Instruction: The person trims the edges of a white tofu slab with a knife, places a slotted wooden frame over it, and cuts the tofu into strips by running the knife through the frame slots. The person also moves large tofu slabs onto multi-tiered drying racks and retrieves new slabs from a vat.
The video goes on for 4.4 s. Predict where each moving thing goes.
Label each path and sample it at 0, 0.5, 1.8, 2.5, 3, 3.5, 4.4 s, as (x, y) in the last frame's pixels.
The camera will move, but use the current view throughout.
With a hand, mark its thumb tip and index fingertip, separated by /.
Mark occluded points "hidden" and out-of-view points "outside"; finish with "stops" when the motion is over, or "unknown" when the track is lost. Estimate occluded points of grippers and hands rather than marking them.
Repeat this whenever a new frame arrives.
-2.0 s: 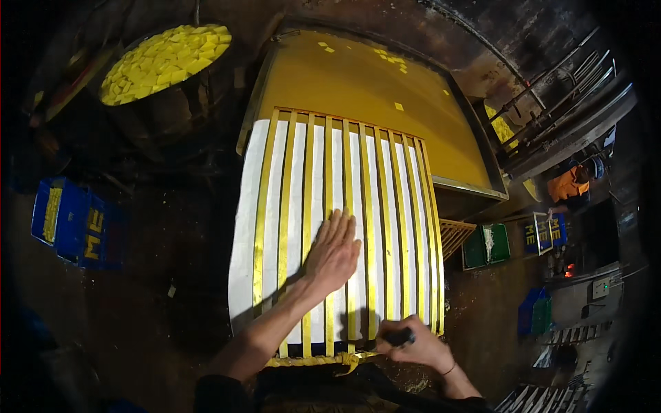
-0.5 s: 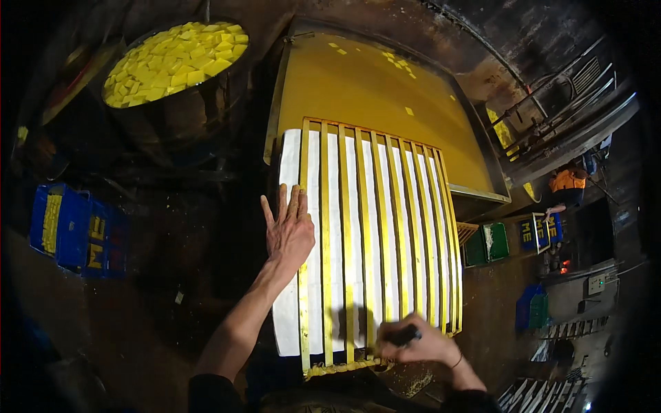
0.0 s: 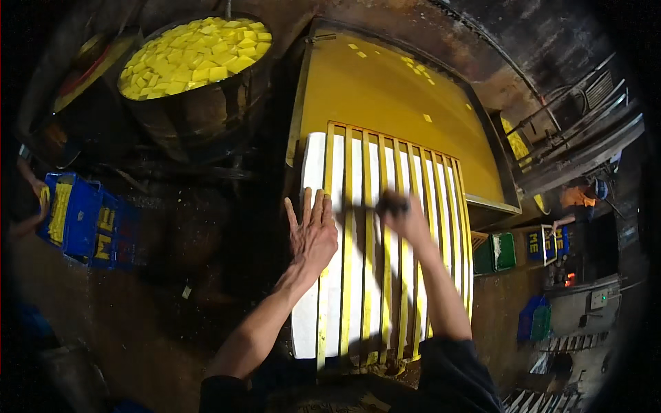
yellow slatted cutting frame: (397, 244) (397, 244) (397, 244) (404, 260) (421, 261) (401, 255) (424, 235)
black-handled knife: (386, 205) (383, 131) (346, 377) (461, 301) (504, 255) (474, 181) (452, 170)
left hand: (326, 223)/(321, 198) (344, 225)/(340, 199) (295, 338)/(260, 307) (310, 343)/(307, 334) (390, 363)/(379, 355) (422, 348)/(410, 346) (432, 331)/(421, 337)
right hand: (377, 216)/(379, 214) (373, 136)/(379, 136) (333, 373)/(339, 372) (453, 308)/(456, 305) (497, 260)/(496, 244) (471, 194)/(464, 185) (453, 177)/(451, 172)

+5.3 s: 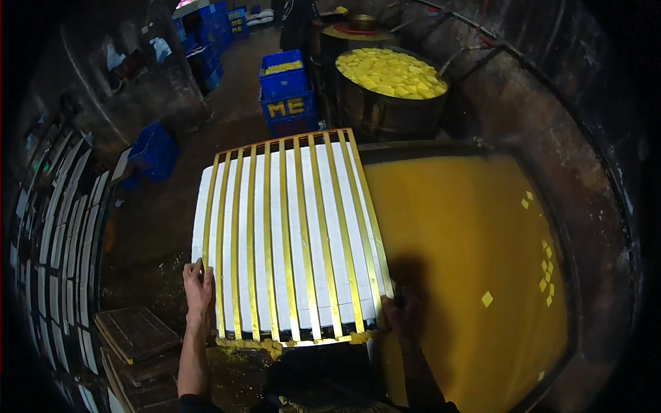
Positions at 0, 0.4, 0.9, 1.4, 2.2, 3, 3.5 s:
black-handled knife: (400, 300) (413, 291) (417, 287) (450, 301) (345, 125) (333, 146) (360, 303)
left hand: (207, 273)/(200, 264) (218, 329)/(214, 329) (219, 331)/(218, 330) (208, 335)/(200, 332) (305, 250)/(289, 215) (303, 251)/(287, 219) (307, 249)/(289, 213)
right hand: (386, 300)/(392, 292) (396, 297)/(399, 288) (400, 292)/(405, 277) (444, 289)/(443, 281) (339, 128)/(343, 127) (325, 149)/(331, 149) (351, 292)/(356, 291)

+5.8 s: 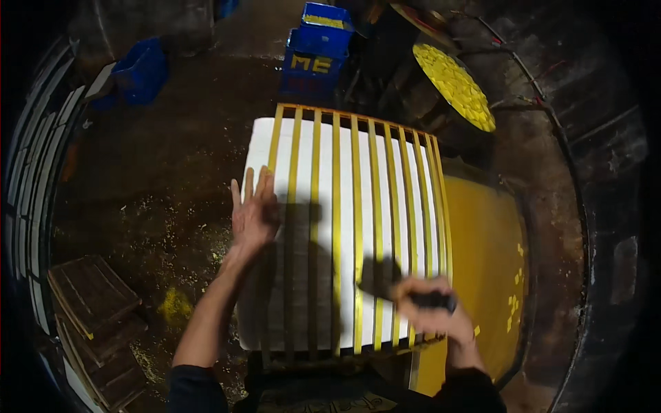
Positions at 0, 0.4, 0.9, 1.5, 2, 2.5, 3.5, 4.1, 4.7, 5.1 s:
yellow slatted cutting frame: (356, 227) (356, 227) (356, 227) (356, 227) (356, 227) (356, 227) (356, 227) (356, 227) (356, 253) (370, 246)
black-handled knife: (411, 294) (370, 186) (359, 130) (343, 265) (335, 313) (316, 110) (281, 173) (306, 399) hidden hidden
left hand: (269, 200)/(268, 173) (275, 199)/(272, 176) (281, 200)/(277, 177) (277, 201)/(272, 174) (281, 199)/(275, 174) (294, 204)/(289, 177) (283, 240)/(259, 202) (263, 312)/(239, 265) (303, 224)/(307, 198) (338, 118)/(335, 115)
right hand: (395, 302)/(397, 298) (364, 191)/(372, 196) (346, 135)/(353, 133) (329, 267)/(337, 265) (322, 311)/(322, 313) (308, 113)/(317, 110) (265, 179)/(276, 174) (289, 388)/(291, 383) (272, 351)/(282, 349) (327, 363)/(323, 354)

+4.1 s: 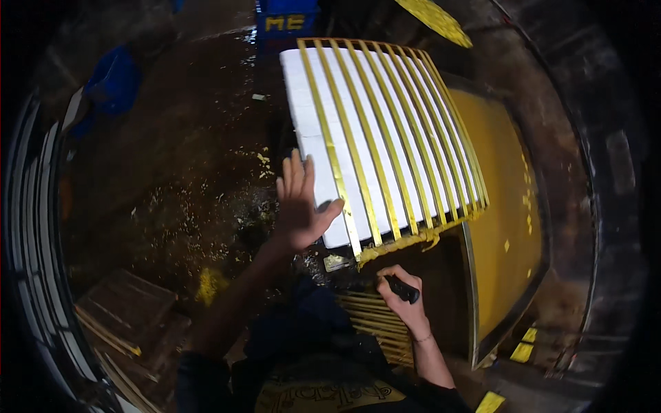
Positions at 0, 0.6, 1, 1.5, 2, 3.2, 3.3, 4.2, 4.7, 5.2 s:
yellow slatted cutting frame: (398, 139) (393, 147) (402, 140) (376, 256) (368, 302) (385, 323) stops
smooth white tofu slab, cut into pieces: (380, 142) (380, 142) (380, 142) (380, 142) (380, 142) (390, 141) (380, 148) (442, 157) (458, 178) (472, 211)
wooden board with two battens: hidden hidden hidden hidden hidden hidden hidden (410, 149) (441, 173) (479, 189)
left hand: (337, 204)/(308, 159) (348, 120)/(346, 99) (344, 45)/(337, 46) (335, 225)/(343, 219) (277, 291)/(297, 269) (301, 71)/(308, 76) (301, 73)/(310, 80) (392, 66)/(402, 76) (420, 82)/(420, 98) (364, 96)/(367, 78)
right hand: (378, 283)/(379, 277) (336, 272)/(344, 268) (402, 249)/(393, 246) (353, 315)/(361, 319) (330, 294)/(343, 299) (376, 271)/(384, 280) (367, 269)/(371, 279) (438, 237)/(445, 236) (464, 236)/(470, 234) (519, 227)/(519, 226)

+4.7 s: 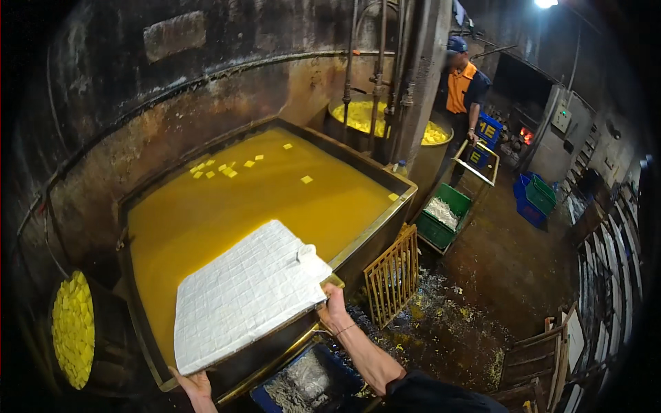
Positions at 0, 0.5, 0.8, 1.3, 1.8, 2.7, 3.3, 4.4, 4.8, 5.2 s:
smooth white tofu slab, cut into pieces: (246, 294) (258, 251) (248, 238) hidden hidden hidden hidden hidden hidden hidden
wooden board with two battens: (263, 330) (240, 279) (217, 257) (160, 251) (156, 265) outside (438, 411) (576, 238) (584, 241) (590, 231)
left hand: (169, 367)/(182, 358) outside outside outside outside outside outside (561, 216)/(559, 219) (572, 214)/(571, 218) (583, 208)/(582, 212)
right hand: (320, 287)/(314, 279) (282, 215)/(280, 214) (224, 198)/(230, 197) (175, 266)/(171, 244) (172, 239)/(159, 221) outside/(348, 409) (451, 355)/(445, 360) (581, 276)/(575, 289) (584, 285)/(581, 287) (593, 268)/(589, 270)

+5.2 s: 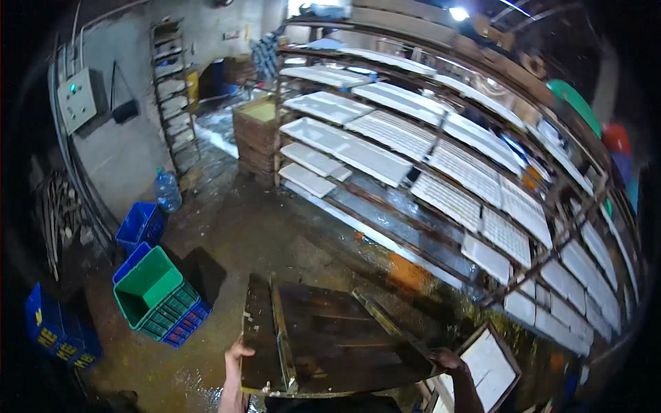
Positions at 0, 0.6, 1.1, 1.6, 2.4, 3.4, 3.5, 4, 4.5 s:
wooden board with two battens: (330, 341) (224, 188) (208, 121) (238, 104) (249, 112) stops
white tofu slab with grid imprint: (318, 135) (318, 135) (318, 135) (321, 136) (325, 137) (306, 177) (304, 178) (303, 166) (272, 175)
left hand: (237, 353)/(243, 338) (173, 183)/(178, 178) (163, 120)/(166, 121) (205, 104)/(202, 110) (228, 122)/(225, 122) (296, 106)/(296, 108) (294, 107)/(295, 108) (282, 111)/(284, 112) (259, 115)/(264, 115)
right hand: (420, 353)/(413, 355) (296, 197)/(298, 205) (242, 140)/(243, 147) (256, 112)/(262, 118) (279, 102)/(283, 102) (356, 139)/(364, 145) (355, 140)/(363, 146) (341, 137)/(348, 144) (292, 162)/(287, 168)

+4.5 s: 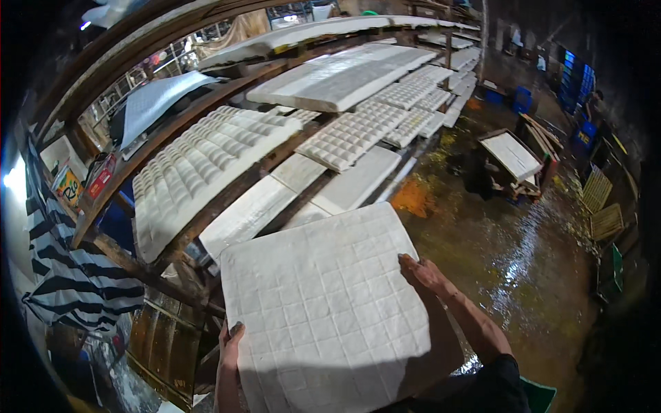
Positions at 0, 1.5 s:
white tofu slab with grid imprint: (330, 315) (603, 186)
left hand: (242, 327)/(237, 316) (589, 141)/(588, 145)
right hand: (407, 256)/(400, 270) (635, 219)/(632, 219)

